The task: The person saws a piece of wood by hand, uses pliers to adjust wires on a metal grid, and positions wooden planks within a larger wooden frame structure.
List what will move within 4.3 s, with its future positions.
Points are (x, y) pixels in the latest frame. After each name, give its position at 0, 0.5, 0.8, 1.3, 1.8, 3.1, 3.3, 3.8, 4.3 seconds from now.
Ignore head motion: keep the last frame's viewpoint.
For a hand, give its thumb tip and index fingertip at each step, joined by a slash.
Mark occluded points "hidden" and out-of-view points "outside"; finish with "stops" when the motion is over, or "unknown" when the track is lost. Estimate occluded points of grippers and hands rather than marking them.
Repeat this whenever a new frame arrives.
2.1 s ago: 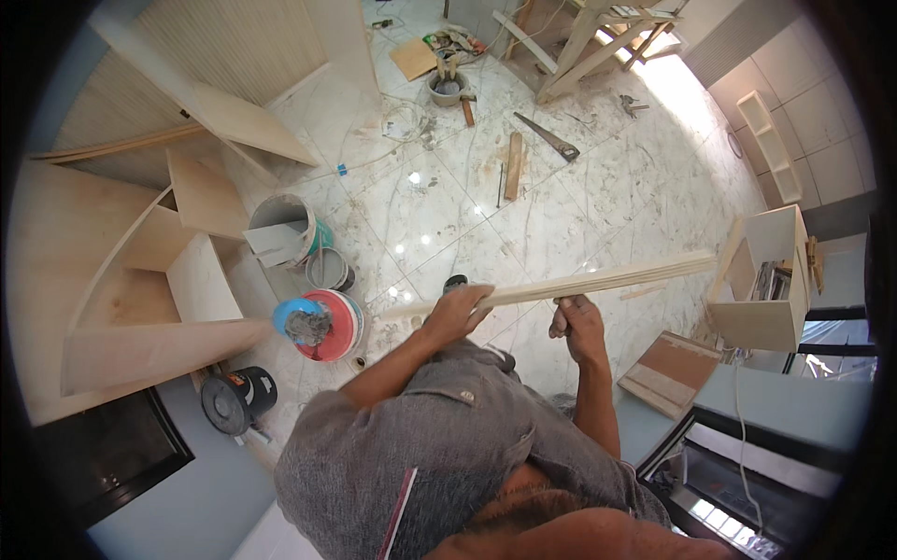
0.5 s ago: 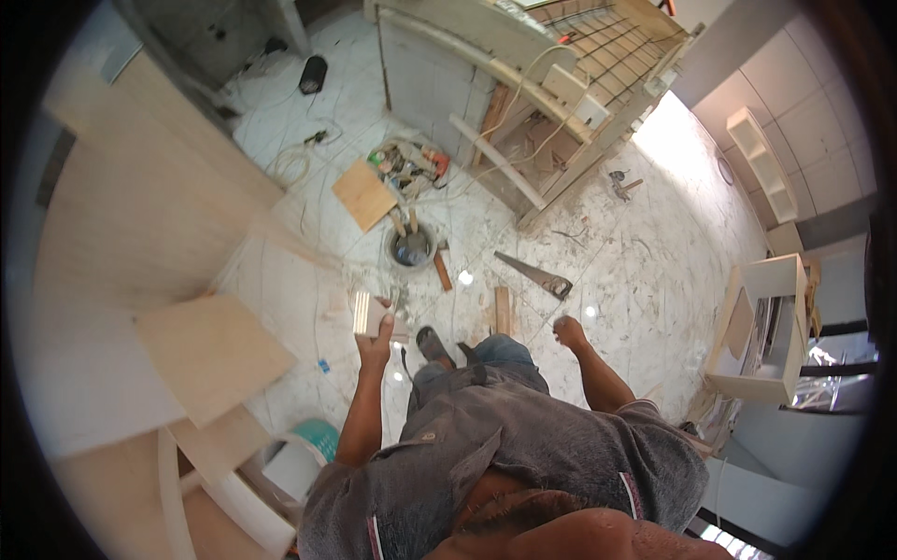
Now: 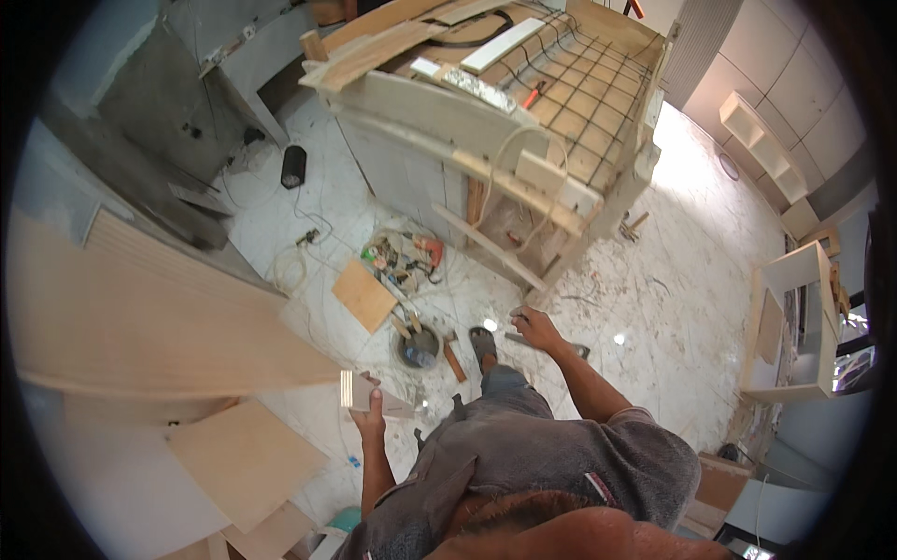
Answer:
long plywood plank: (373, 396) (368, 333) (369, 309) (320, 329) (330, 387) (345, 367) (356, 377) (338, 375) (326, 350)
left hand: (376, 393)/(362, 377) (368, 322)/(353, 313) (369, 296)/(354, 288) (316, 320)/(310, 304) (324, 377)/(321, 356) (344, 357)/(330, 368) (358, 371)/(345, 379) (343, 368)/(335, 367) (324, 347)/(314, 342)
right hand: (514, 323)/(513, 319) (447, 176)/(439, 174) (405, 310)/(409, 309) (374, 339)/(383, 343) (384, 386)/(393, 385) (472, 285)/(478, 285) (464, 292)/(469, 293) (492, 338)/(496, 340) (430, 298)/(432, 296)

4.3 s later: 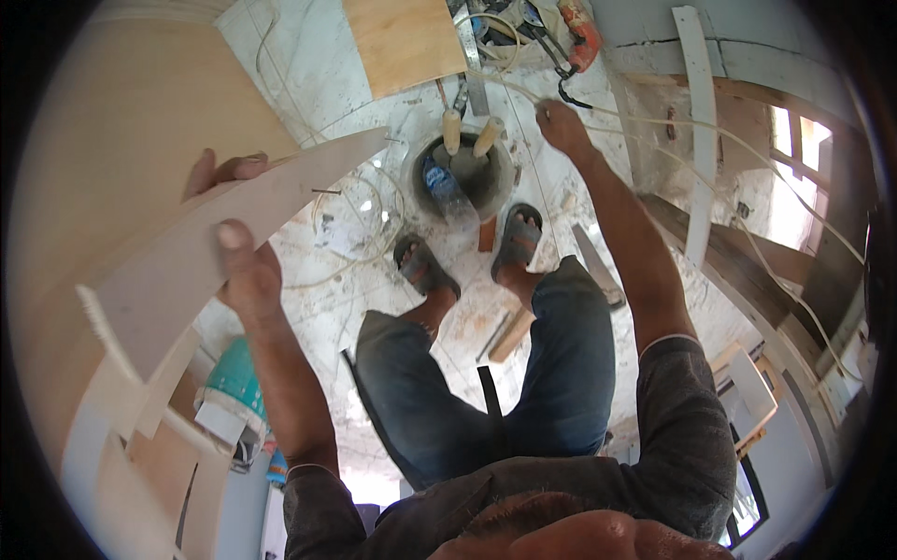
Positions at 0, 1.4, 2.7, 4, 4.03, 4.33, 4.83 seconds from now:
long plywood plank: (231, 224) (305, 152) (333, 172) (332, 183) (332, 183) (330, 187) (317, 185)
metal pincer pliers: hidden (565, 28) (459, 142) (404, 88) (405, 86) (395, 72) (366, 77)
left hand: (220, 233)/(203, 161) (226, 129)/(206, 63) (269, 106)/(283, 67) (254, 90)/(232, 53) (252, 91)/(231, 53) (230, 105)/(197, 66) (189, 124)/(164, 102)
right hand: (538, 113)/(541, 110) (617, 72)/(599, 57) (491, 173)/(452, 145) (456, 89)/(430, 63) (451, 89)/(433, 61) (422, 70)/(432, 54) (375, 86)/(378, 75)

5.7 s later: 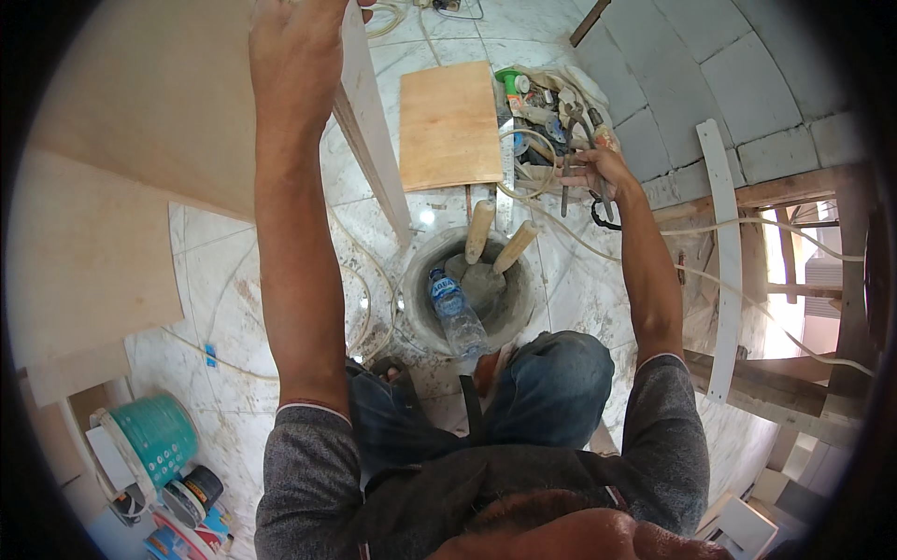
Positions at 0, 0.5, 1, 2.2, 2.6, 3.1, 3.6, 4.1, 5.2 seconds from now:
long plywood plank: (364, 112) (331, 162) (179, 230) (324, 68) (324, 59) (351, 70) (345, 77) (333, 71) (300, 67)
metal pincer pliers: (583, 151) (511, 201) (516, 174) outside (524, 7) outside outside outside outside
right hand: (578, 153)/(566, 152) (543, 217)/(513, 180) (505, 151)/(495, 172) (417, 43)/(426, 24) (602, 55)/outside outside outside outside outside

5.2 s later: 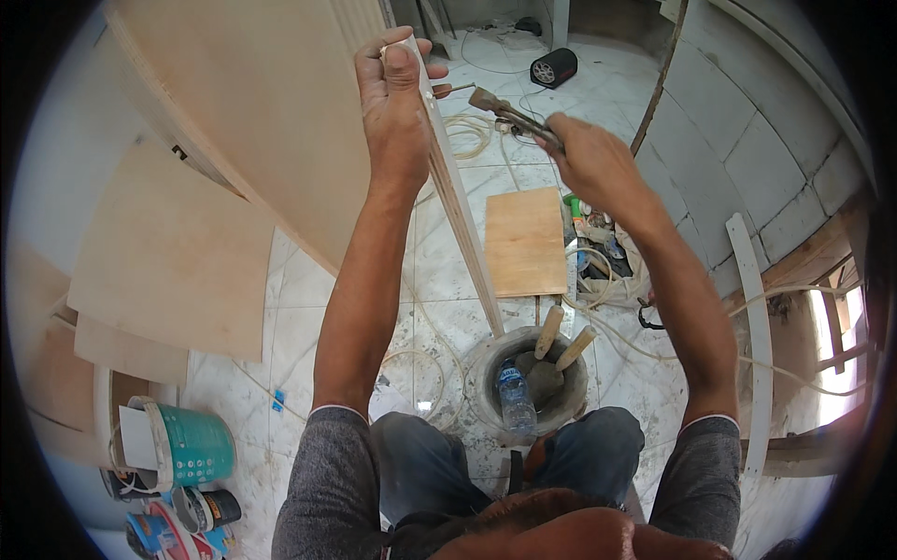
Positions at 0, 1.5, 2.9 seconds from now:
long plywood plank: (451, 196) (444, 198) (442, 213)
metal pincer pliers: (530, 126) (518, 207) (627, 394)
left hand: (393, 51)/(406, 37) (387, 61)/(376, 48) (384, 53)/(367, 40)
right hand: (549, 142)/(562, 143) (507, 205)/(512, 217) (626, 406)/(624, 391)

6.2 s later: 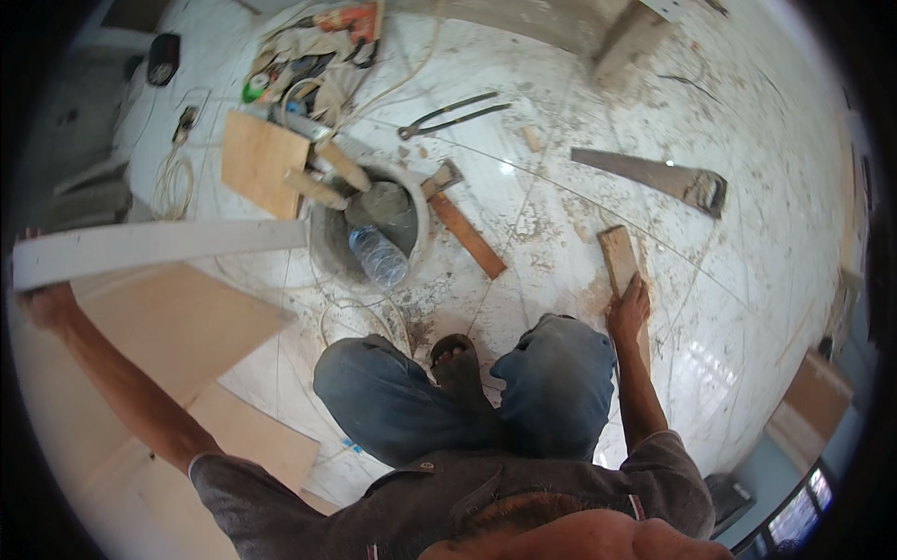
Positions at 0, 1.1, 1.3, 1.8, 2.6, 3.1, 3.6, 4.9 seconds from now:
long plywood plank: hidden (130, 242) (106, 246) (42, 355) hidden hidden hidden hidden
right hand: (618, 300)/(640, 276) (630, 304)/(638, 279) (642, 319)/(644, 297) (713, 457)/(717, 430) unknown

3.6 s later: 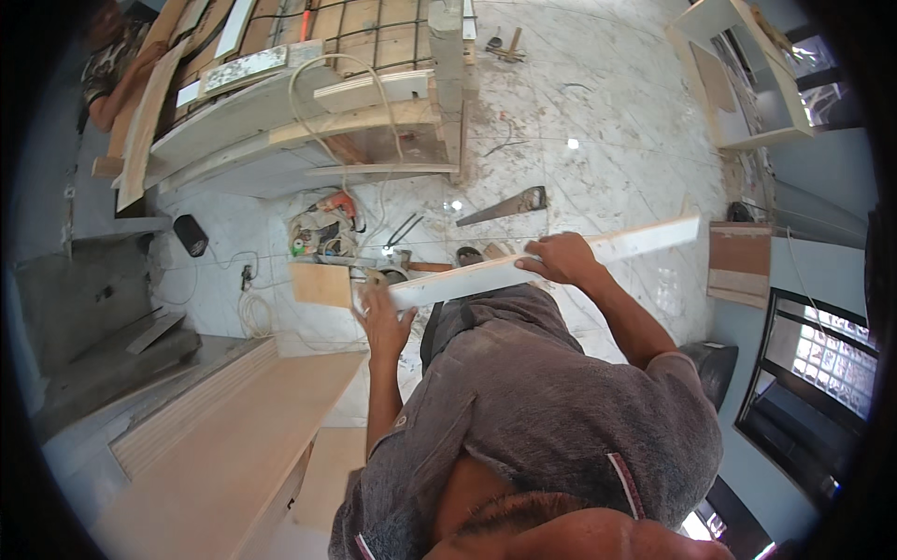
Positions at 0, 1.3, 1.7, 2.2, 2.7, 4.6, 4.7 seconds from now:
long plywood plank: (540, 262) outside outside outside outside outside outside
thin white board strip: (235, 25) (235, 25) (235, 25) outside (254, 8) outside outside
left hand: (413, 312)/(381, 284) outside outside outside outside (230, 35)/(217, 32) (231, 35)/(218, 32)
right hand: (523, 266)/(538, 258) outside outside outside outside outside outside

